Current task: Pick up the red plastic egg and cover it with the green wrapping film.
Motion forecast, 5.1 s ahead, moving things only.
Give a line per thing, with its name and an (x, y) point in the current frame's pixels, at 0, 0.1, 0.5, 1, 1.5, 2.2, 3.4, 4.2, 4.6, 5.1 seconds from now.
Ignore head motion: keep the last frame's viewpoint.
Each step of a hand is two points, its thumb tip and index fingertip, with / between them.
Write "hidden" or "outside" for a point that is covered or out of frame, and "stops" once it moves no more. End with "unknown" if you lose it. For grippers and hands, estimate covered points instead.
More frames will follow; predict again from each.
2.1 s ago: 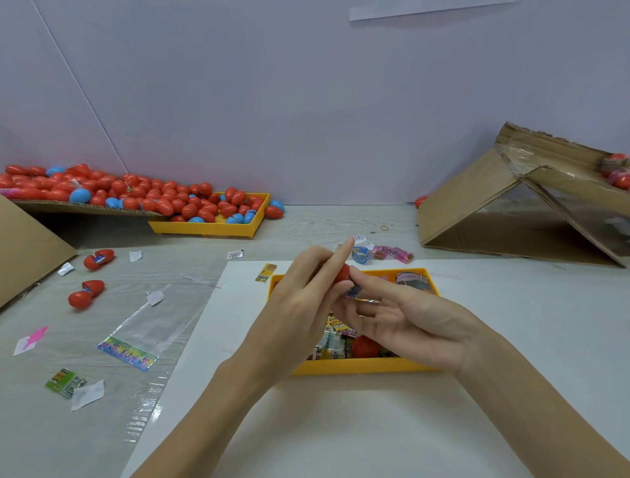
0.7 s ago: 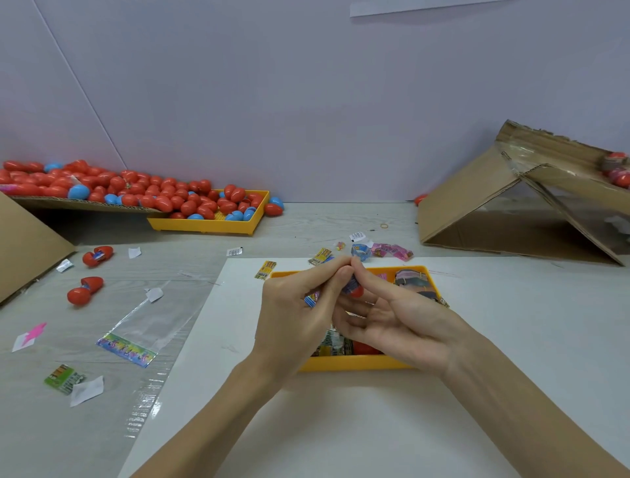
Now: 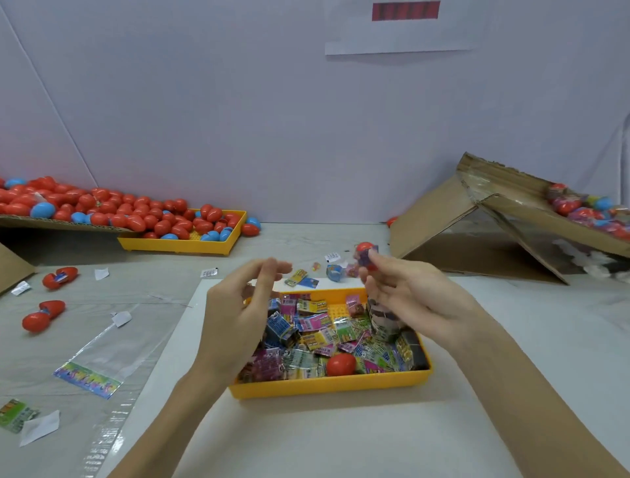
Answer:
red plastic egg: (365, 252) (413, 207) hidden hidden hidden hidden hidden hidden hidden hidden
blue wrapping film: (365, 258) (410, 209) hidden hidden hidden hidden hidden hidden hidden hidden
red plastic egg: hidden hidden hidden hidden hidden (298, 283) (286, 295) (301, 299) (297, 297) (296, 291)
green wrapping film: hidden hidden hidden hidden hidden hidden (316, 304) (327, 323) (325, 324) (323, 315)
left hand: (269, 263)/(288, 264) (270, 264)/(289, 275) (272, 271)/(286, 281) (197, 228)/(191, 222) (202, 221)/(196, 225) (311, 292)/(323, 273) (326, 312)/(303, 310) (322, 311)/(308, 315) (322, 316)/(314, 317) (323, 310)/(319, 288)
right hand: (369, 254)/(351, 257) (417, 204)/(404, 205) (386, 256)/(375, 246) (352, 284)/(340, 285) (347, 288)/(336, 292) (331, 326)/(330, 321) (351, 262)/(326, 292) (337, 285)/(329, 305) (334, 292)/(324, 312) (331, 314)/(321, 315)

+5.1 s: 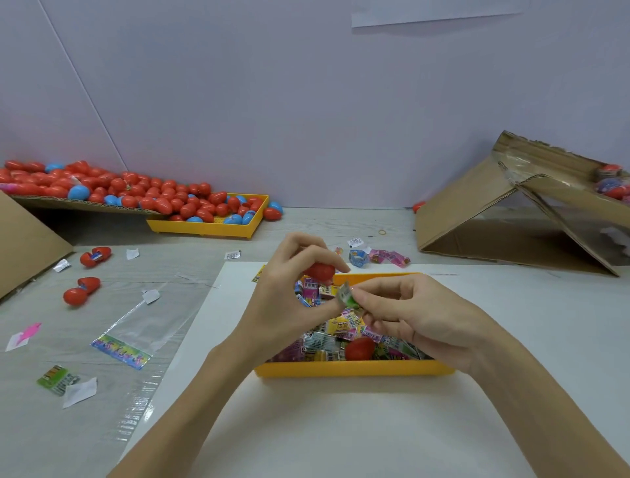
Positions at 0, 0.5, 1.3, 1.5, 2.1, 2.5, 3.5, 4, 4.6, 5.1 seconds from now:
red plastic egg: (320, 272) (339, 286) (354, 279) (355, 279) (354, 281) (355, 282) (341, 277) (347, 278) (348, 274) (343, 271)
green wrapping film: (348, 298) (369, 265) (374, 266) (371, 267) (371, 269) (373, 269) (361, 266) (368, 271) (363, 267) (362, 264)
left hand: (348, 293)/(344, 270) (349, 307)/(358, 267) (357, 294)/(355, 258) (357, 293)/(355, 257) (356, 295)/(357, 259) (358, 298)/(358, 260) (354, 290)/(349, 262) (353, 292)/(350, 252) (352, 283)/(353, 257) (349, 283)/(349, 254)
right hand: (356, 296)/(345, 298) (375, 255)/(373, 263) (381, 252)/(376, 263) (376, 255)/(372, 264) (377, 254)/(372, 264) (379, 250)/(375, 270) (398, 235)/(365, 265) (368, 269)/(361, 275) (366, 265)/(360, 270) (361, 274)/(357, 269)

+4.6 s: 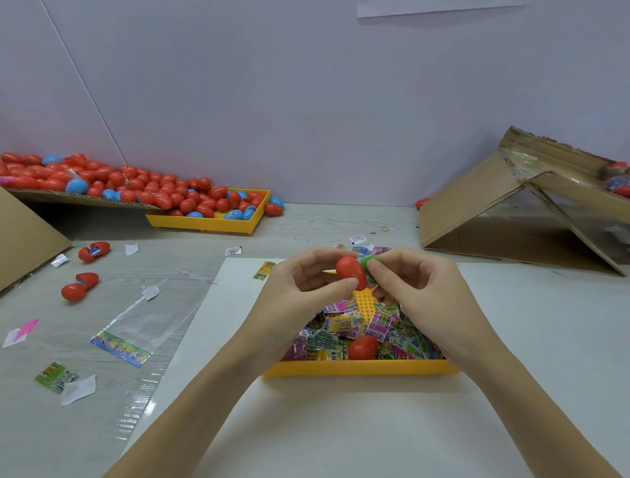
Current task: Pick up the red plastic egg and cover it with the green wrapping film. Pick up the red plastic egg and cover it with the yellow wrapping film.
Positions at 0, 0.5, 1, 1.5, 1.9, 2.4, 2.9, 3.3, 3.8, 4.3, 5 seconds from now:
red plastic egg: (351, 272) (347, 269) (342, 267) (341, 265) (342, 266) (350, 261) (355, 272) (356, 273) (349, 274) (582, 166) hidden
green wrapping film: (367, 265) (366, 261) (362, 261) (362, 261) (362, 267) (360, 268) (366, 279) (363, 277) (356, 273) (588, 169) hidden
left hand: (357, 281)/(358, 254) (353, 282)/(353, 252) (350, 269)/(349, 249) (353, 272)/(345, 243) (358, 278)/(339, 254) (350, 273)/(348, 234) (355, 288)/(349, 242) (358, 289)/(357, 248) (354, 288)/(348, 250) (330, 260)/(336, 261) (209, 207)/(202, 196)
right hand: (371, 263)/(364, 268) (365, 272)/(361, 267) (363, 274)/(358, 261) (363, 273)/(357, 261) (358, 276)/(344, 269) (362, 263)/(344, 269) (365, 262)/(347, 273) (362, 262)/(345, 270) (362, 264)/(337, 275) (488, 176)/(447, 188) (374, 260)/(360, 270)

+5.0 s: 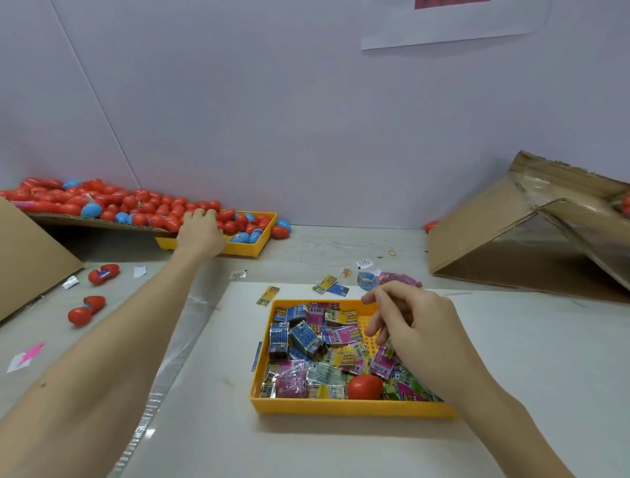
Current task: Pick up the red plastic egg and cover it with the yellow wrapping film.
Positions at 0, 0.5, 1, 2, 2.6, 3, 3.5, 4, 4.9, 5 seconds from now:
red plastic egg: hidden hidden hidden (331, 283) (318, 283) (292, 293) (311, 301) (307, 308) (335, 313) (341, 317)
yellow wrapping film: hidden hidden hidden hidden (345, 357) (347, 345) (366, 305) (344, 303) (369, 293) (371, 296)
left hand: (216, 231)/(209, 219) (229, 234)/(224, 212) (229, 226)/(237, 218) (325, 271)/(343, 275) (316, 276)/(326, 259) (293, 278)/(309, 291) (333, 295)/(340, 290) (342, 303)/(340, 300) (334, 284)/(355, 300) (341, 298)/(361, 295)
right hand: (378, 291)/(363, 301) (370, 296)/(356, 307) (364, 300)/(350, 312) (348, 312)/(351, 303) (335, 349)/(342, 336) (346, 342)/(346, 341) (368, 295)/(365, 304) (353, 303)/(353, 300) (376, 287)/(371, 287) (378, 289)/(371, 285)

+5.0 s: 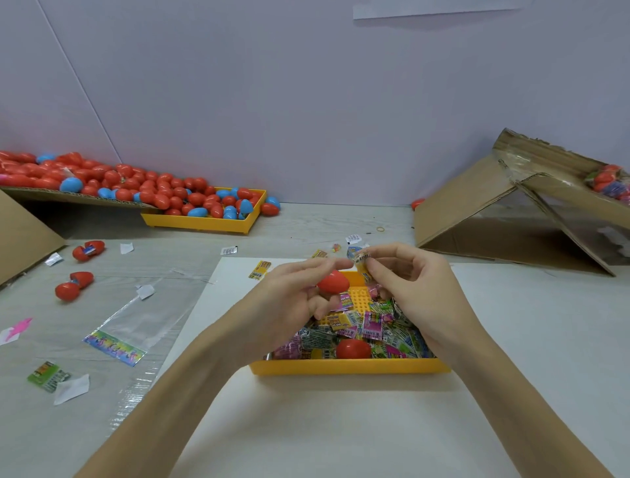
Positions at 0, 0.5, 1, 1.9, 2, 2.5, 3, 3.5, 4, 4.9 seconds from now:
red plastic egg: (334, 283) (342, 275) (338, 270) (337, 269) (338, 270) (332, 269) (336, 272) (333, 265) (339, 269) (353, 260)
yellow wrapping film: (362, 264) (361, 262) (358, 266) (357, 265) (357, 265) (353, 262) (353, 265) (349, 260) (348, 275) (352, 260)
left hand: (335, 265)/(353, 263) (343, 268)/(349, 253) (334, 259)/(346, 247) (338, 265)/(346, 247) (338, 266)/(347, 250) (332, 261)/(342, 249) (346, 275)/(341, 247) (346, 277)/(332, 241) (344, 285)/(334, 238) (330, 261)/(326, 223)
right hand: (369, 258)/(362, 253) (364, 252)/(358, 256) (362, 255)/(356, 261) (362, 255)/(353, 261) (361, 256)/(354, 263) (361, 255)/(351, 263) (357, 264)/(343, 266) (349, 264)/(338, 260) (349, 262)/(336, 271) (364, 251)/(346, 268)

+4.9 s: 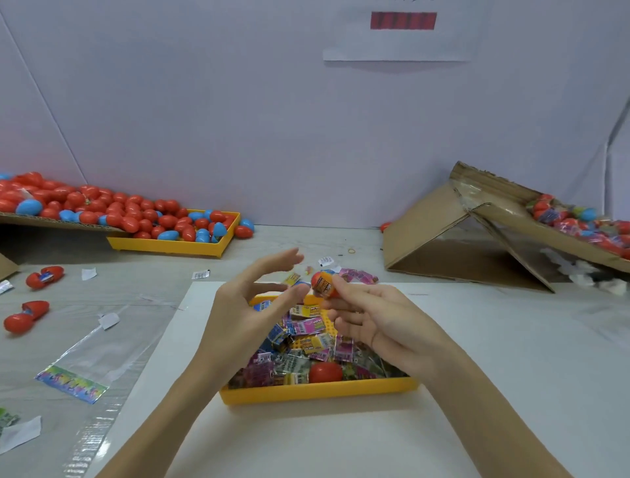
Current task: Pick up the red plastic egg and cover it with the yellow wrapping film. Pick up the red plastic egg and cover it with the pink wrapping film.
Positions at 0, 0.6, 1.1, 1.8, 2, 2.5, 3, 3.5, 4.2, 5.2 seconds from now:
red plastic egg: (324, 285) (517, 205) stops
yellow wrapping film: (323, 285) (518, 205) stops
red plastic egg: hidden hidden hidden (260, 254) (309, 297) (309, 289) (304, 297) (264, 275) (264, 303) (306, 301)
pink wrapping film: hidden (343, 348) (343, 348) (343, 348) (343, 348) (343, 348) hidden hidden (320, 296) (338, 293)
left hand: (301, 288)/(297, 251) (259, 258)/(266, 256) (201, 235)/(199, 227) (268, 253)/(270, 240) (312, 307)/(319, 283) (313, 300)/(308, 260) (313, 311)/(303, 276) (274, 275)/(270, 260) (297, 283)/(296, 293) (314, 315)/(319, 285)
right hand: (333, 278)/(316, 293) (355, 273)/(337, 279) (345, 285)/(329, 293) (344, 289)/(329, 291) (326, 295)/(314, 286) (323, 293)/(311, 273) (312, 287)/(305, 283) (310, 321)/(314, 307) (324, 299)/(311, 289) (340, 278)/(336, 287)

